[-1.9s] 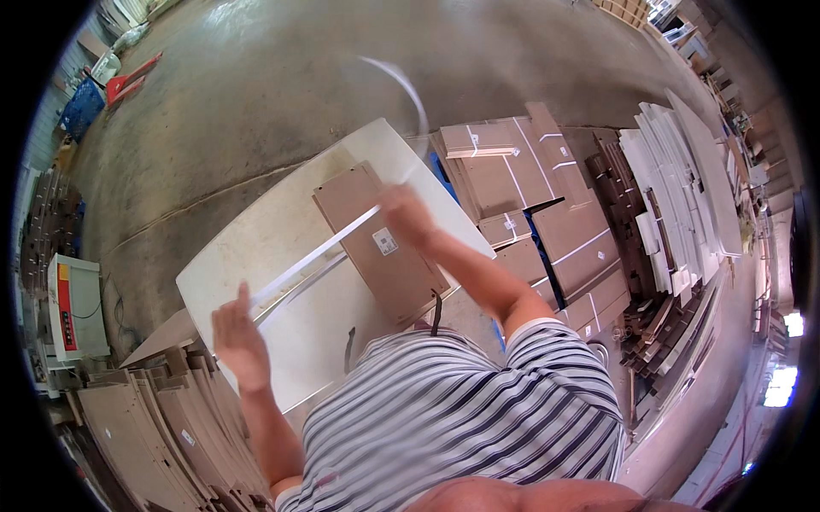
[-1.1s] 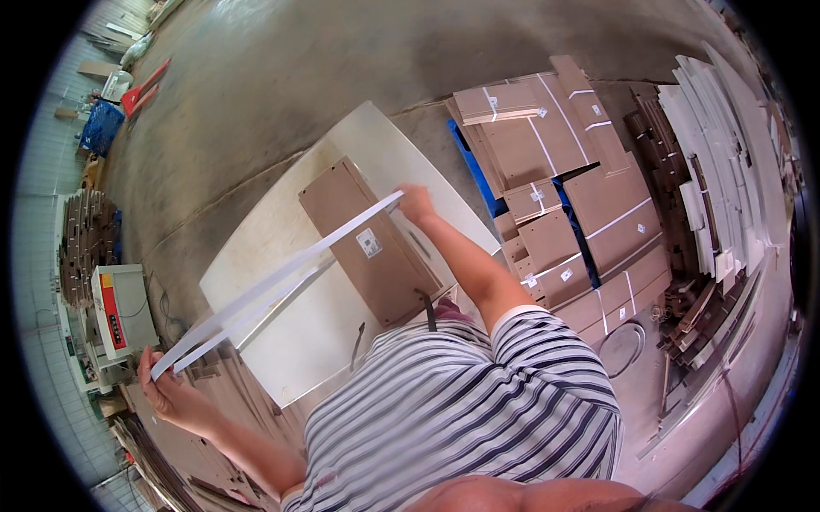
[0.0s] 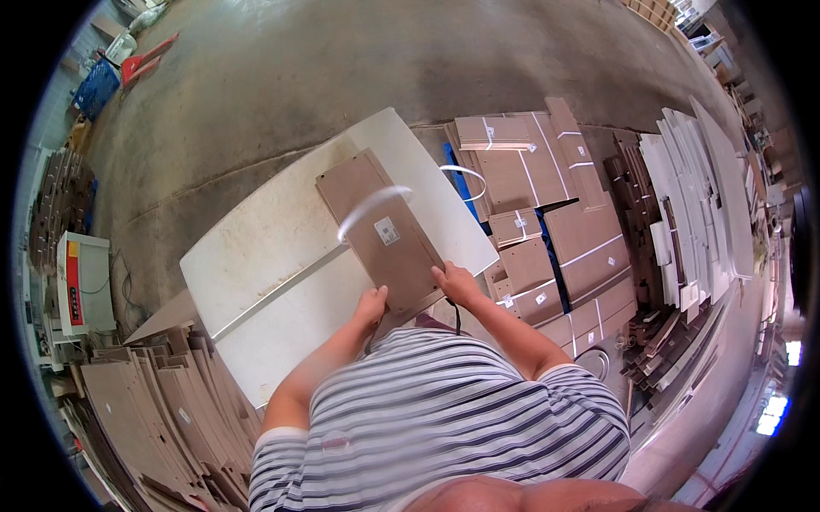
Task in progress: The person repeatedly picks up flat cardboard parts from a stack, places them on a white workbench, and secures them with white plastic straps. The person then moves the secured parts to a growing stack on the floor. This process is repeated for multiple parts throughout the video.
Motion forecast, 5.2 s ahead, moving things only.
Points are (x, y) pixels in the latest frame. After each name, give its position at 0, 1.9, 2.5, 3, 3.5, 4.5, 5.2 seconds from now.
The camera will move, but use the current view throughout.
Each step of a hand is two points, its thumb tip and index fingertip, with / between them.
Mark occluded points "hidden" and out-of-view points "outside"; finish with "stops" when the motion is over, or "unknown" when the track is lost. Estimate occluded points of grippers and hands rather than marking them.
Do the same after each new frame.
brown labeled panel bundle: (382, 233) (383, 231) (384, 221) (513, 150) (512, 168) (496, 166) (496, 166)
white plastic strap: (369, 205) (369, 205) (364, 199) (512, 142) (520, 163) hidden (504, 162)
left hand: (386, 286)/(388, 300) (380, 287)/(383, 295) (368, 285)/(374, 271) (459, 181)/(454, 165) (450, 185)/(449, 183) (452, 192)/(449, 192) (448, 185)/(447, 184)
right hand: (436, 268)/(445, 270) (429, 259)/(437, 267) (435, 255)/(431, 259) (529, 169)/(516, 166) (513, 173)/(516, 178) (469, 140)/(470, 121) (499, 204)/(503, 199)

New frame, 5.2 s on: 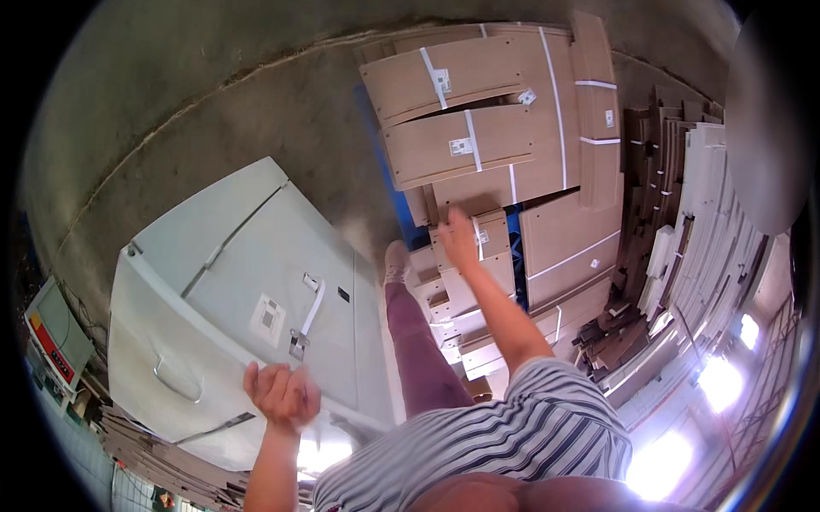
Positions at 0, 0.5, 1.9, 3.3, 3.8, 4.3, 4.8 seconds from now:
brown labeled panel bundle: hidden hidden (182, 445) (185, 471) (188, 457) (214, 453) (245, 383)
left hand: (304, 375)/(303, 370) (314, 386)/(309, 381) (220, 471)/(227, 462) (219, 489)/(198, 479) (220, 471)/(205, 459) (221, 471)/(227, 455) (259, 405)/(262, 394)
right hand: (441, 228)/(451, 212) (444, 342)/(447, 330) (203, 470)/(201, 462) (221, 494)/(204, 477) (231, 480)/(200, 460) (233, 475)/(221, 460) (277, 428)/(281, 416)

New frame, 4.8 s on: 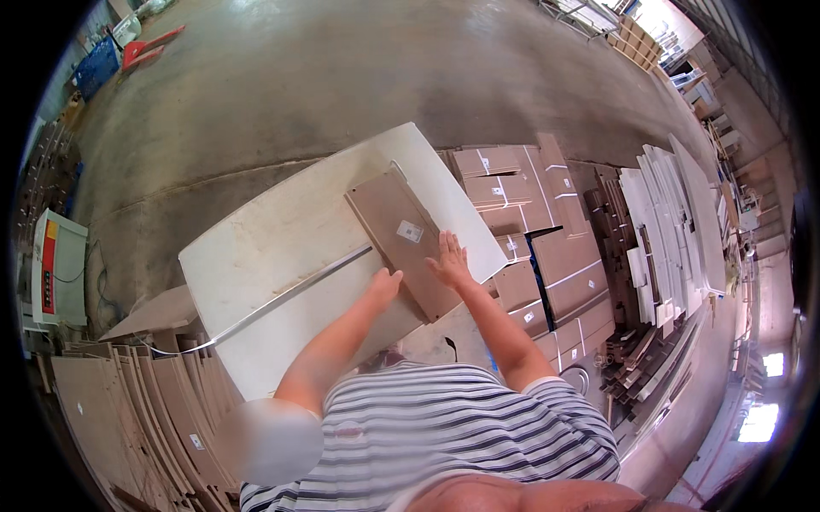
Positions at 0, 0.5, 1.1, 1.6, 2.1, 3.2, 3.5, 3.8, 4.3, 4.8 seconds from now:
white plastic strap: (218, 339) (218, 339) (219, 331) (311, 251) (359, 230) (405, 222) stops
left hand: (399, 271)/(396, 277) (258, 305)/(246, 317) (199, 332)/(197, 328) (210, 326)/(206, 301) (238, 286)/(240, 254) (405, 286)/(405, 292) (406, 285)/(407, 289) (412, 286)/(415, 296) (424, 286)/(420, 308) (418, 290)/(421, 304)
right hand: (426, 262)/(444, 232) (408, 275)/(426, 233) (395, 254)/(387, 227) (409, 207)/(405, 203) (448, 206)/(442, 201) (463, 264)/(460, 270) (461, 266)/(459, 268) (452, 262)/(456, 272) stops

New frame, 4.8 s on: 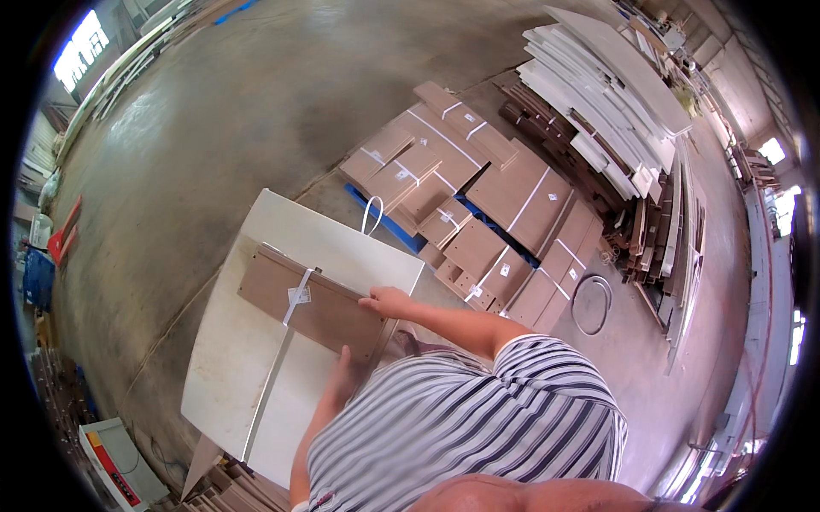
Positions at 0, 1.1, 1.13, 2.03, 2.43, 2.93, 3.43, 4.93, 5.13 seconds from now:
brown labeled panel bundle: (310, 302) (312, 252) (324, 239) (431, 198) stops
white plastic strap: (297, 297) (305, 249) (318, 236) (436, 189) stops
left hand: (348, 346)/(364, 352) (345, 346)/(323, 331) (347, 334)/(325, 319) (372, 255)/(359, 250) (370, 258)/(358, 251) (370, 257)/(355, 251) (371, 254)/(359, 246) stops
right hand: (362, 302)/(375, 303) (355, 267)/(338, 262) (364, 250)/(345, 247) (436, 200)/(441, 206) (459, 231)/(469, 239) (458, 226)/(463, 233) (456, 234)/(462, 242) (456, 243)/(458, 238) (474, 290)/(478, 294)

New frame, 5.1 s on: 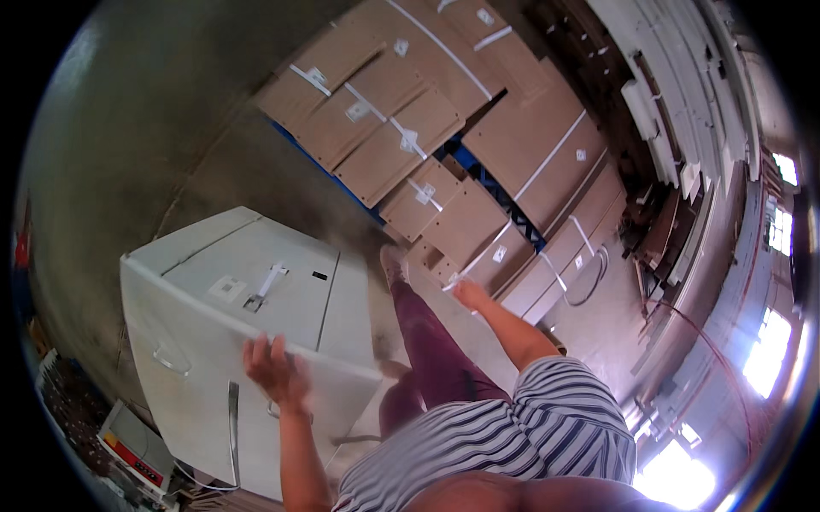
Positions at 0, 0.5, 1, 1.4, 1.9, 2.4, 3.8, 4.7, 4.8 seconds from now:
long narrow brown labeled panel: hidden hidden (279, 508) (279, 508) (279, 507) outside (236, 447) stops
left hand: (296, 355)/(277, 337) (388, 467)/(367, 461) (379, 484)/(372, 481) (358, 494)/(357, 487) (321, 501)/(323, 490) (349, 511)/(345, 507) (319, 502)/(320, 497) (324, 510)/(324, 506) (325, 510)/(325, 505)
right hand: (454, 288)/(459, 291) (466, 346)/(469, 338) (348, 429)/(349, 421) (312, 487)/(312, 483) (301, 497)/(301, 493) (306, 508)/(304, 501) (290, 497)/(288, 490) (289, 510)/(286, 506) outside/(284, 511)

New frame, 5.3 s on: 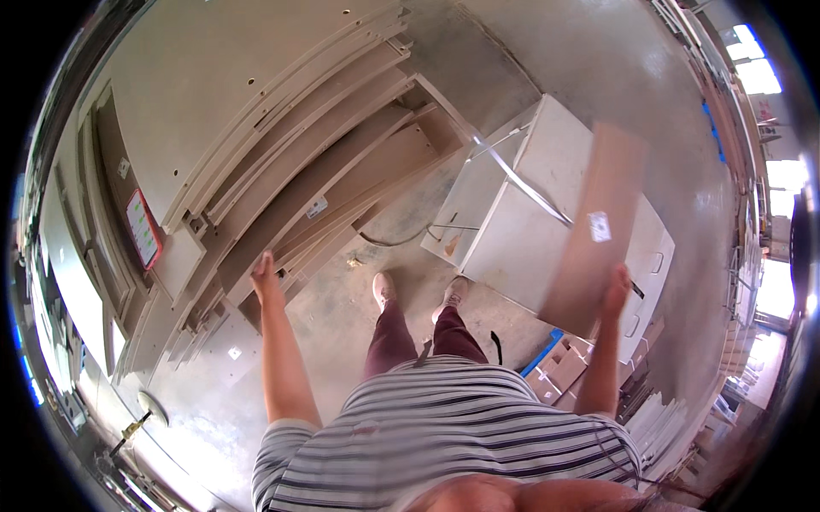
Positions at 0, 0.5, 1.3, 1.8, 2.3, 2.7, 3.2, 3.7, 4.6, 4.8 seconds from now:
long narrow brown labeled panel: (597, 230) (625, 248) (645, 288) (645, 288) (632, 278) (631, 271) (627, 265) (632, 278) (644, 305) (645, 306)
long narrow brown labeled panel: (336, 196) (336, 196) (389, 232) (518, 222) (563, 247) (572, 214) (575, 241) (588, 257) (603, 289) (601, 287)
left hand: (267, 253)/(267, 255) (294, 253)/(294, 258) (355, 332)/(351, 322) (474, 318)/(475, 291) (547, 314)/(542, 296) (579, 283)/(576, 269) (587, 263)/(583, 262) (600, 289)/(591, 282) (617, 300)/(603, 286) (627, 278)/(612, 269)
right hand: (617, 269)/(611, 264) (616, 257)/(619, 250) (393, 255)/(396, 245) (555, 258)/(548, 242) (598, 292)/(616, 288) (597, 274)/(607, 267) (595, 282)/(615, 271) (598, 304)/(605, 302) (617, 360)/(609, 360) (610, 371)/(597, 357)

